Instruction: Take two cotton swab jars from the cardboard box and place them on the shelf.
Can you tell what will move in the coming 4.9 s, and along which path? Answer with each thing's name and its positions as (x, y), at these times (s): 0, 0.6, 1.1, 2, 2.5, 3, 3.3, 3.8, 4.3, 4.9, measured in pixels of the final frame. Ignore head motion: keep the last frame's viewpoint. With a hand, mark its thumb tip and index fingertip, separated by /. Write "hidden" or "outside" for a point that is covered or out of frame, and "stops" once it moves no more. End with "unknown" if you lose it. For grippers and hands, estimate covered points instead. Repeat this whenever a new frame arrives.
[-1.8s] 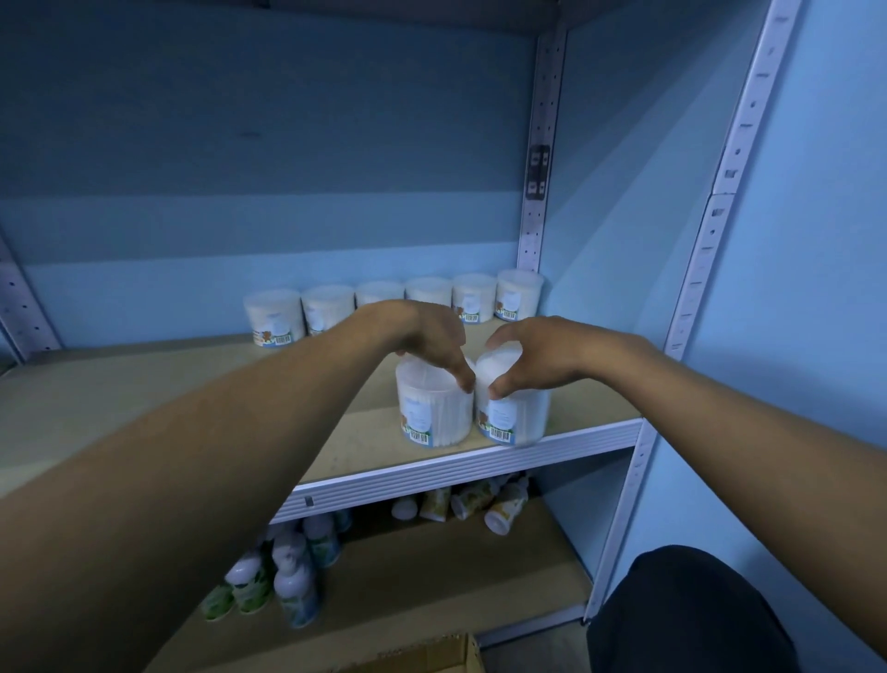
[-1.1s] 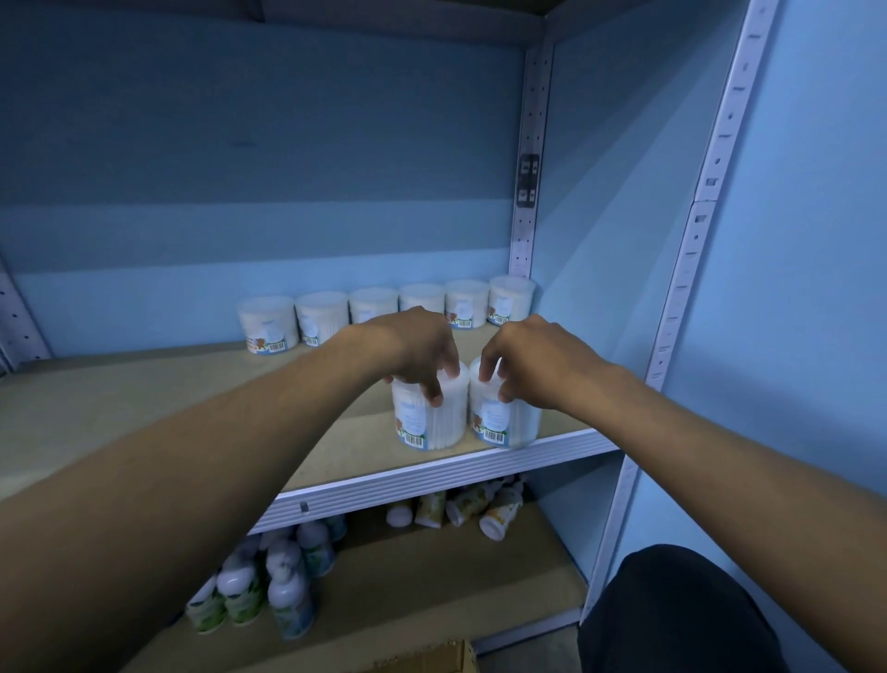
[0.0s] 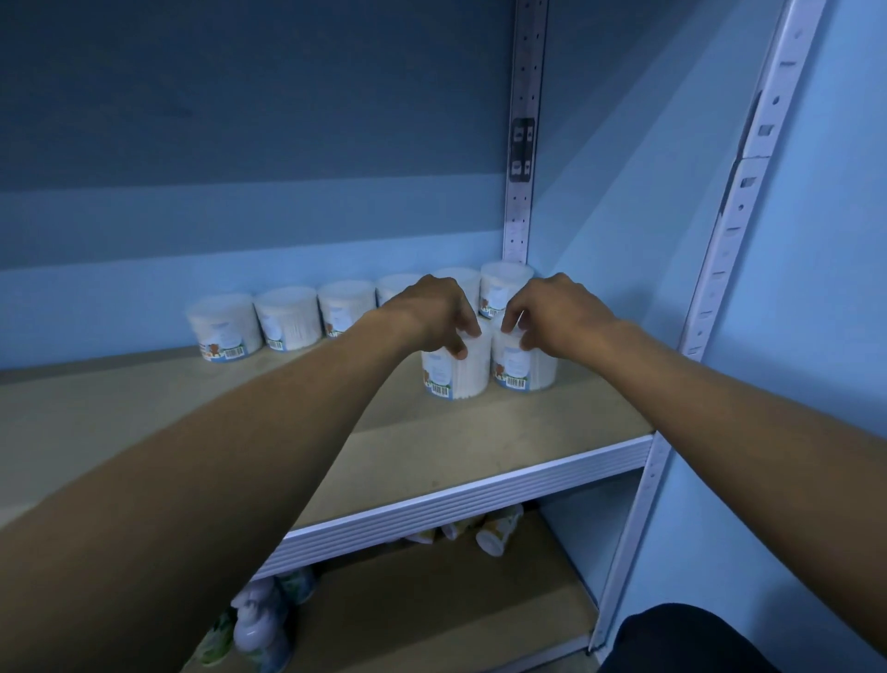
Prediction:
clear cotton swab jar: (456, 362) (474, 333) (479, 324) (477, 310) stops
clear cotton swab jar: (524, 355) (534, 328) (533, 319) (531, 310) stops
left hand: (463, 352)/(475, 327) (480, 320)/(489, 300) (488, 312)/(493, 293) (482, 324)/(484, 287) (431, 453)/(430, 397) (330, 649)/(345, 571) outside outside outside outside
right hand: (528, 342)/(504, 328) (536, 310)/(514, 303) (538, 302)/(518, 298) (508, 329)/(505, 299) (476, 447)/(475, 392) (395, 616)/(391, 551) outside/(310, 638) outside outside outside

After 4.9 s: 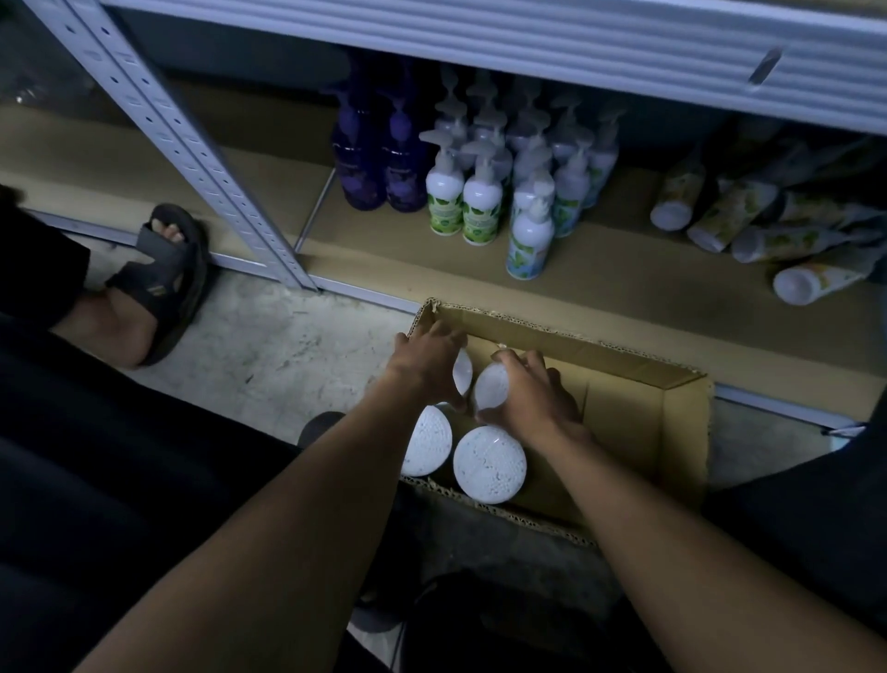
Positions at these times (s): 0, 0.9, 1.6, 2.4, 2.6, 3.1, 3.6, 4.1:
clear cotton swab jar: (448, 376) (457, 371) (501, 324) hidden hidden outside outside outside
clear cotton swab jar: (499, 390) (526, 377) (610, 342) hidden hidden outside outside outside
left hand: (463, 407)/(463, 340) (469, 394)/(468, 328) (536, 352)/(549, 246) unknown
right hand: (473, 414)/(493, 360) (502, 395)/(521, 339) (592, 379)/(587, 277) unknown

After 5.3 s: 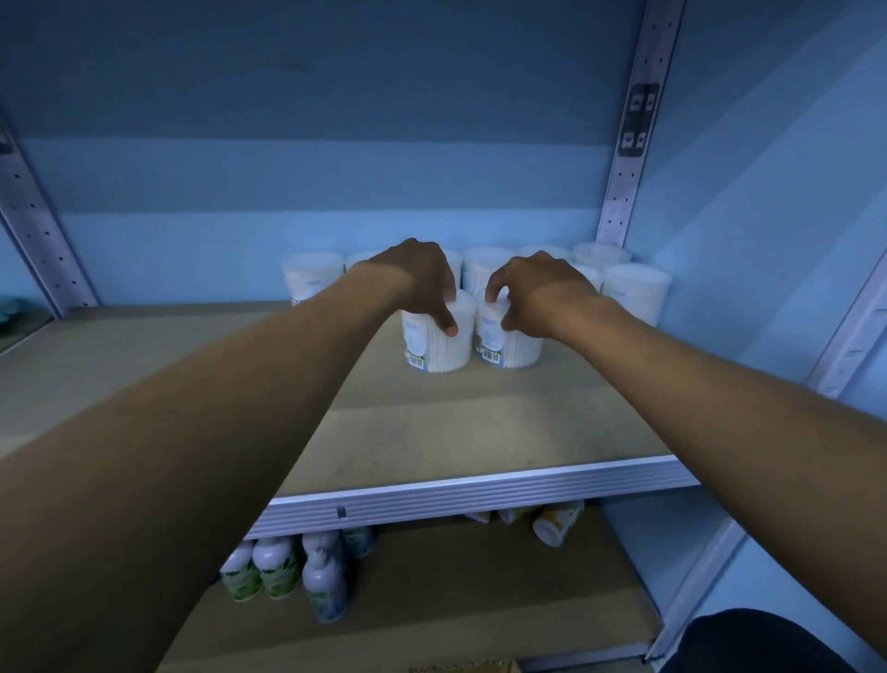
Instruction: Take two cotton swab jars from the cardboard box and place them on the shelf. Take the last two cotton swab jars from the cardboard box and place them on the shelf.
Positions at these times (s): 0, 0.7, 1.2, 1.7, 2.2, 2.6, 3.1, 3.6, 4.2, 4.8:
clear cotton swab jar: (438, 333) (442, 312) (445, 308) (446, 300) stops
clear cotton swab jar: (509, 330) (506, 310) (506, 306) stops
left hand: (458, 331)/(450, 296) (465, 306)/(454, 277) (465, 303)/(455, 277) (468, 323)/(455, 275) (429, 451)/(420, 377) outside/(361, 557) outside outside outside outside
right hand: (509, 315)/(485, 293) (504, 295)/(486, 277) (503, 291)/(486, 277) (500, 310)/(494, 271) (484, 421)/(480, 370) (447, 596)/(440, 530) outside outside outside outside

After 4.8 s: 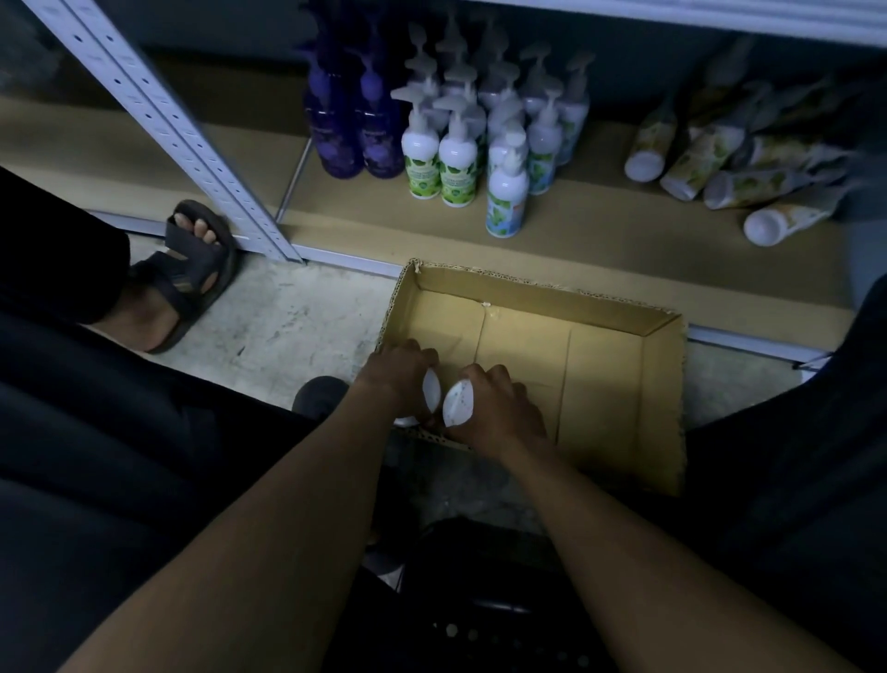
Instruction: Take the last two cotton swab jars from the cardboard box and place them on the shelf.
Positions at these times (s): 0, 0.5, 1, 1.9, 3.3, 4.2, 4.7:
clear cotton swab jar: (414, 398) (425, 380) (448, 308) hidden outside outside outside
clear cotton swab jar: (468, 408) (485, 387) (556, 316) hidden outside outside outside
left hand: (419, 420)/(430, 368) (444, 398)/(441, 349) (486, 331)/(488, 251) unknown
right hand: (445, 426)/(463, 382) (462, 404)/(476, 359) (524, 340)/(536, 252) unknown

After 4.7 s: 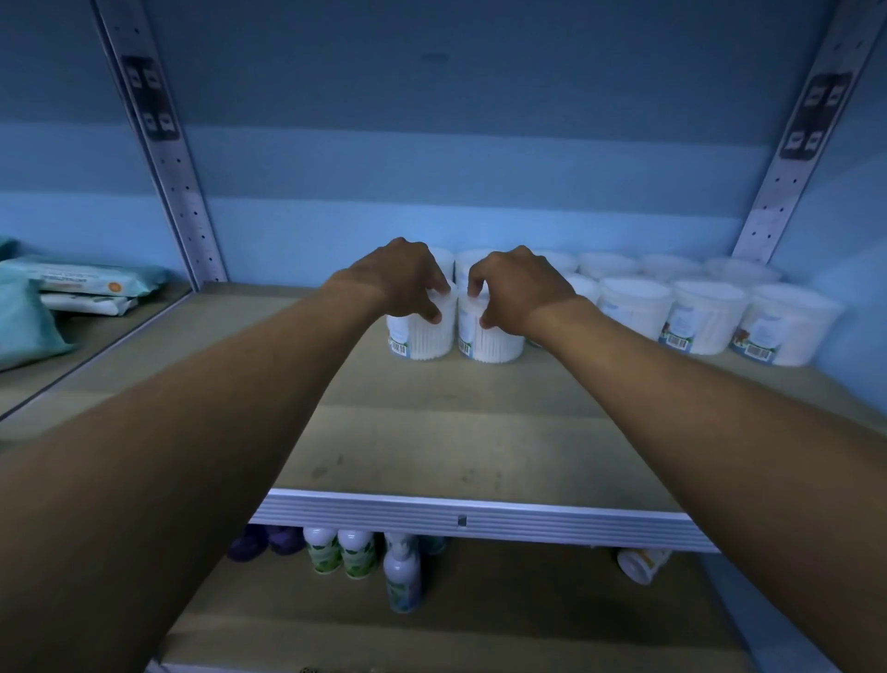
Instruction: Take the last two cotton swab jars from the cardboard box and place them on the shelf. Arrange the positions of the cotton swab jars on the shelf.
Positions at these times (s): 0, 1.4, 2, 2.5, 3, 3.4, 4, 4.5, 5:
clear cotton swab jar: (704, 316) (704, 316) (704, 316) (704, 316) (724, 317) (719, 320) (742, 342) (780, 387) (816, 428)
clear cotton swab jar: (786, 325) (786, 325) (786, 325) (786, 325) (805, 325) (797, 328) (826, 349) outside outside
clear cotton swab jar: (421, 322) (423, 304) stops
clear cotton swab jar: (491, 325) (491, 303) stops
left hand: (441, 313)/(444, 283) (477, 330)/(470, 281) (672, 343)/(653, 280) (745, 339)/(739, 286) (744, 328)/(740, 272) (732, 327)/(740, 282) (761, 349)/(767, 296) (803, 398)/(802, 334) (851, 442)/(828, 369)
right hand: (489, 311)/(476, 288) (539, 321)/(535, 263) (755, 360)/(746, 284) (807, 358)/(800, 289) (764, 338)/(761, 274) (750, 336)/(750, 284) (781, 357)/(770, 298) (821, 396)/(810, 333) (868, 432)/(862, 375)

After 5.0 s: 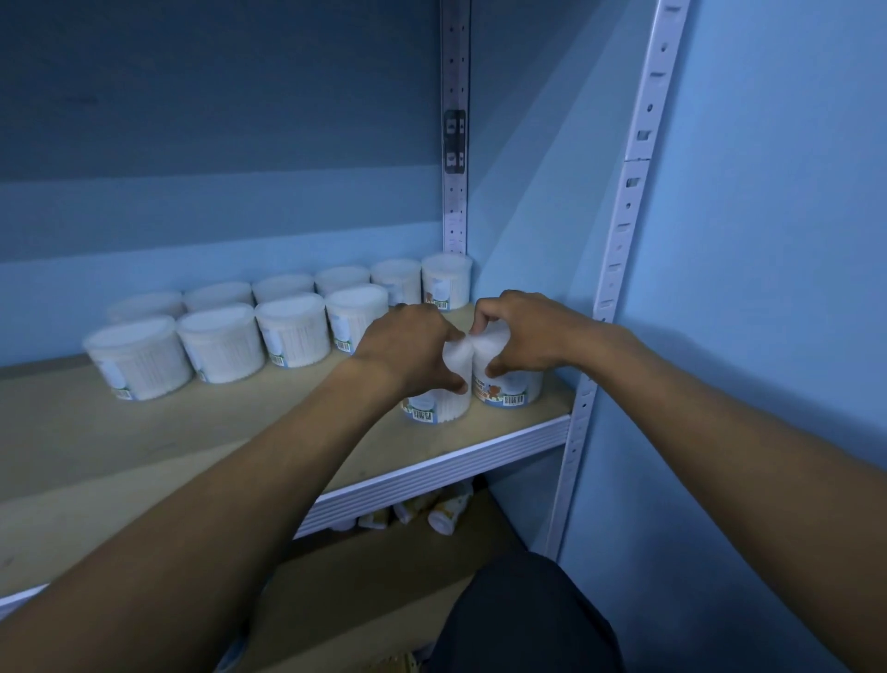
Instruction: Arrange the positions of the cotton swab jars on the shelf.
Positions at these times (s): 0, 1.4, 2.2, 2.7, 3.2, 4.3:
left hand: (468, 386)/(460, 336) (475, 375)/(452, 313) (481, 377)/(449, 324) (492, 380)/(446, 335) (484, 386)/(448, 345) (485, 385)/(443, 343)
right hand: (484, 374)/(477, 335) (491, 362)/(481, 327) (493, 365)/(472, 326) (528, 375)/(479, 338) (521, 371)/(481, 337) (514, 370)/(482, 336)

